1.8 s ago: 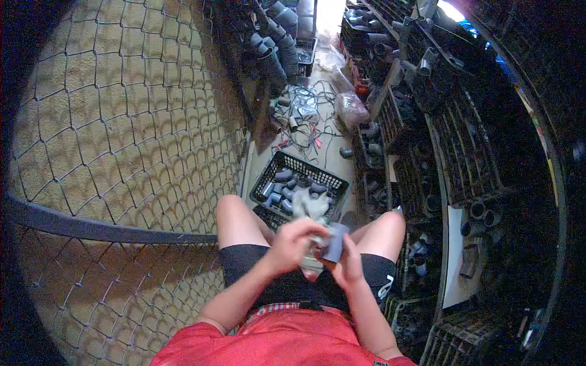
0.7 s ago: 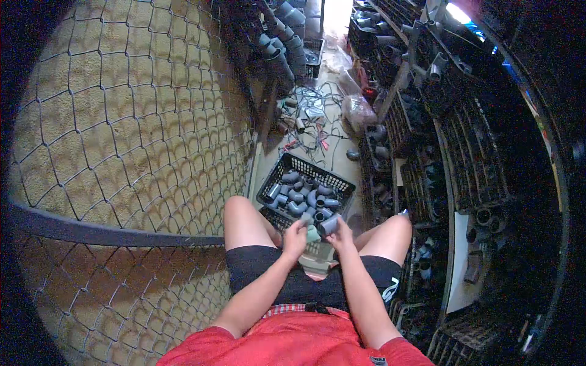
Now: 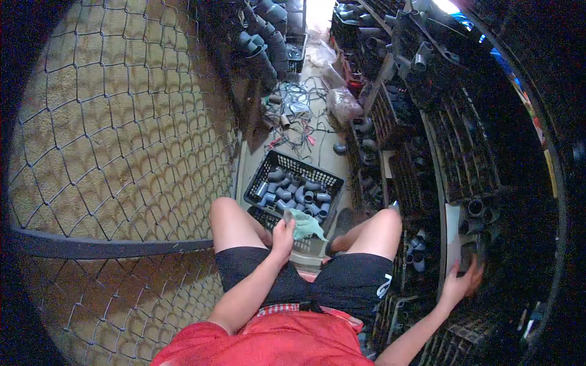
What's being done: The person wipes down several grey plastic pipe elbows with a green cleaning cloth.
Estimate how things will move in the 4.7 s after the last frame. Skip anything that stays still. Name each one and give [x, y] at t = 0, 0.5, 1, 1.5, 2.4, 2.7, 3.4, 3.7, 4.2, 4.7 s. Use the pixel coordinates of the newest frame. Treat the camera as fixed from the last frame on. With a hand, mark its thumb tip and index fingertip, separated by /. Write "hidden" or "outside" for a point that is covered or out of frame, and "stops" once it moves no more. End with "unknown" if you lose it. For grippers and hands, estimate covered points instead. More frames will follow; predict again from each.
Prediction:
green cleaning cloth: [306, 225] [308, 224] [331, 227] [321, 253] [331, 231] [327, 238] [309, 247] [312, 270] [318, 280] [335, 248]
grey plastic pipe elbow: [468, 258] [459, 262] [346, 243] [328, 251] [336, 249] [338, 249] [325, 257] [335, 266] [331, 268] [355, 227]
left hand: [293, 221]/[295, 218] [298, 224]/[301, 215] [326, 254]/[325, 233] [337, 256]/[339, 229] [322, 269]/[334, 237] [314, 273]/[331, 240] [316, 268]/[313, 251] [329, 281]/[329, 274] [328, 283]/[328, 275] [344, 278]/[341, 245]
right hand: [467, 263]/[482, 256] [452, 273]/[464, 264] [352, 250]/[354, 244] [331, 247]/[328, 243] [344, 240]/[333, 227] [338, 248]/[336, 232] [337, 242]/[331, 234] [361, 247]/[345, 242] [373, 237]/[359, 242] [355, 226]/[368, 216]

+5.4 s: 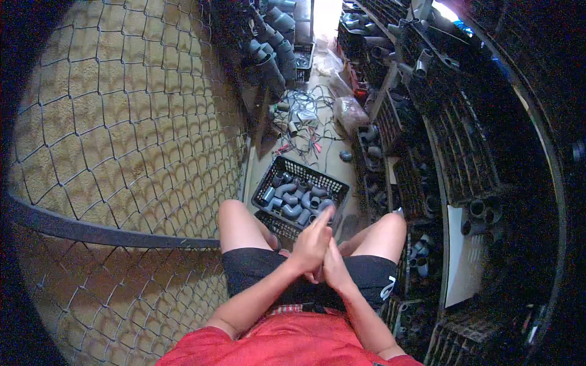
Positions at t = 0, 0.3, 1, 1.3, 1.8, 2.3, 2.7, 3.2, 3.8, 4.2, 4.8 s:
green cleaning cloth: hidden hidden [297, 234] [310, 227] [312, 220] [307, 228] [311, 230] [317, 234] [316, 236] [316, 235] [381, 240]
grey plastic pipe elbow: [327, 251] [314, 260] hidden hidden hidden hidden hidden hidden hidden hidden hidden
grey plastic pipe elbow: hidden hidden hidden hidden hidden [486, 239] [492, 243] [497, 240] [494, 238] [491, 235] [421, 245]
left hand: [332, 229]/[331, 211] [316, 226]/[326, 221] [288, 224]/[288, 218] [293, 219]/[296, 209] [301, 216]/[309, 209] [297, 221]/[304, 213] [302, 229]/[308, 220] [308, 232]/[313, 224] [309, 233]/[313, 226] [310, 232]/[315, 225] [358, 283]/[374, 252]
right hand: [326, 243]/[320, 232] [318, 240]/[312, 233] [414, 231]/[419, 218] [487, 253]/[501, 250] [480, 229]/[495, 227] [483, 228]/[492, 226] [490, 240]/[495, 237] [492, 240]/[493, 244] [491, 246]/[500, 252] [488, 240]/[500, 245] [393, 235]/[378, 222]

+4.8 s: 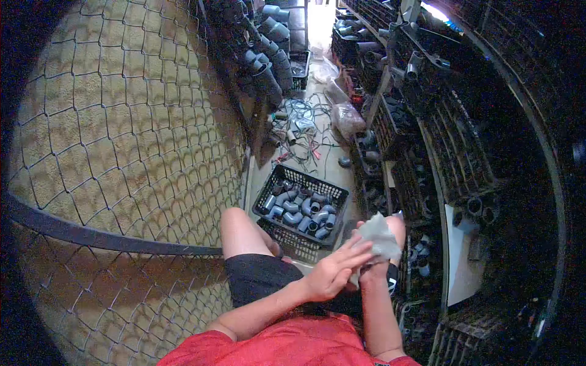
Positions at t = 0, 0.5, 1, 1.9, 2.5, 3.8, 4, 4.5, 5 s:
green cleaning cloth: [376, 241] [339, 238] [333, 258] [323, 247] hidden [336, 220] [327, 223] [321, 238] [312, 231]
grey plastic pipe elbow: [418, 244] [344, 250] [340, 258] [340, 239] [332, 261] [347, 245] [339, 232] [317, 216] hidden
left hand: [355, 283]/[370, 253] [334, 256]/[339, 234] [336, 267]/[337, 256] [329, 265]/[326, 245] [338, 272]/[339, 246] [347, 262]/[343, 231] [326, 251]/[331, 229] [311, 224]/[309, 228] [304, 221]/[303, 224]
right hand: [390, 236]/[374, 223] [362, 228]/[356, 225] [352, 230]/[361, 217] [333, 233]/[337, 226] [330, 250]/[333, 249] [357, 230]/[345, 222] [360, 229]/[349, 222] [388, 232]/[393, 220] [466, 253]/[481, 246]

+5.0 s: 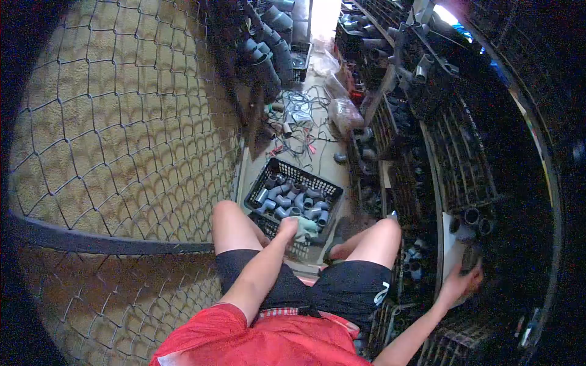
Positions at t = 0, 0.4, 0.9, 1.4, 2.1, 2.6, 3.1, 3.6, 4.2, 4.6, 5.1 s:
green cleaning cloth: [305, 229] [312, 233] [386, 245] [357, 256] [357, 224] [348, 225] [336, 225] [314, 232] [308, 250] [315, 247] [327, 239]
grey plastic pipe elbow: [471, 258] [473, 265] [382, 266] [434, 259] [374, 264] [319, 253] [358, 223] [336, 247] [322, 257] [325, 271] [345, 224]
left hand: [298, 218]/[296, 221] [308, 223]/[306, 224] [374, 274]/[384, 257] [345, 264]/[352, 253] [351, 257]/[350, 230] [330, 262]/[334, 219] [341, 278]/[345, 242] [309, 256]/[322, 242] [317, 257]/[320, 245] [311, 262]/[320, 253] [324, 259]/[335, 237]
right hand: [460, 262]/[476, 256] [472, 272]/[482, 270] [399, 257]/[387, 240] [451, 253]/[440, 245] [398, 241]/[375, 236] [331, 245]/[329, 242] [375, 212]/[354, 207] [371, 227]/[348, 232] [337, 245]/[332, 247] [327, 249]/[317, 259] [356, 223]/[334, 218]

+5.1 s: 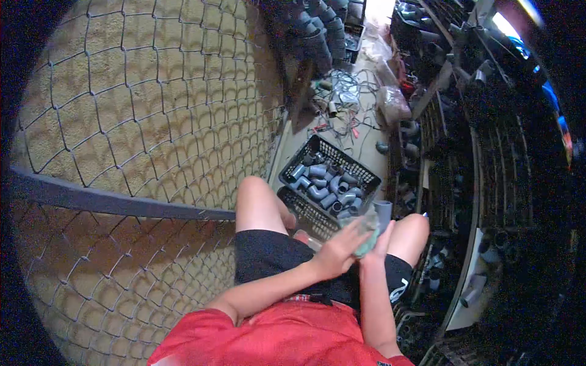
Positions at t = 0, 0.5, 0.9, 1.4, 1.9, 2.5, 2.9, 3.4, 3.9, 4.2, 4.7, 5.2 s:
green cleaning cloth: [363, 231] [346, 218] [339, 209] [331, 199] [360, 253] [366, 211] [369, 220] [359, 226] [342, 217] [336, 213] [327, 208] [329, 213]
grey plastic pipe elbow: [382, 218] [362, 217] [330, 195] hidden hidden hidden hidden hidden hidden hidden hidden hidden
grey plastic pipe elbow: [473, 289] [473, 289] [479, 290] [482, 304] [369, 260] [357, 241] [375, 216] [365, 224] [358, 251] [345, 218] hidden hidden
grey plastic pipe elbow: hidden hidden hidden hidden [490, 277] [490, 277] [490, 277] [490, 277] [490, 277] [490, 277] [485, 277] [487, 297]
left hand: [354, 251]/[371, 231] [354, 220]/[358, 217] [326, 187]/[326, 195] [324, 184]/[332, 187] [362, 270]/[370, 244] [355, 216]/[358, 210] [376, 242]/[373, 201] [348, 238]/[367, 217] [351, 260]/[355, 249] [340, 234]/[341, 233] [332, 197]/[333, 203] [331, 202]/[331, 206]
right hand: [393, 219]/[371, 209] [361, 239]/[377, 220] [483, 280]/[496, 276] [476, 298]/[491, 300] [361, 266]/[370, 242] [367, 238]/[371, 216] [377, 227]/[391, 205] [385, 224]/[377, 212] [386, 237]/[388, 225] [406, 247]/[419, 232] [479, 278]/[495, 284] [486, 302]/[498, 298]

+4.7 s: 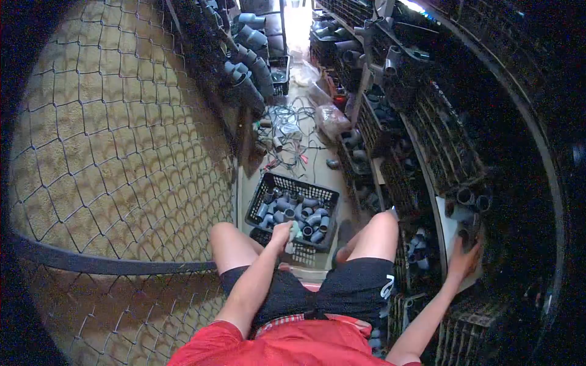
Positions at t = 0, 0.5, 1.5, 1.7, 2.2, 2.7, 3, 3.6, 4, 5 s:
green cleaning cloth: [293, 233] [296, 237] [320, 243] [311, 242] [325, 254] [304, 251] [306, 245] [296, 240] [303, 237] [278, 221]
grey plastic pipe elbow: [468, 235] [477, 250] [336, 252] [327, 252] [329, 269] [315, 263] [321, 233] [316, 246] [324, 241] [288, 215]
left hand: [293, 222]/[297, 228] [294, 226]/[296, 231] [334, 245]/[327, 234] [323, 242]/[319, 234] [332, 253]/[333, 237] [314, 244]/[309, 240] [312, 255]/[309, 224] [305, 244]/[303, 232] [315, 249]/[302, 225] [285, 216]/[280, 215]
right hand: [461, 239]/[480, 236] [477, 255]/[489, 246] [365, 249]/[357, 236] [430, 230]/[411, 224] [334, 246]/[328, 242] [320, 239]/[307, 247] [338, 224]/[316, 221] [331, 225]/[325, 229] [334, 225]/[328, 227] [431, 210]/[434, 212]

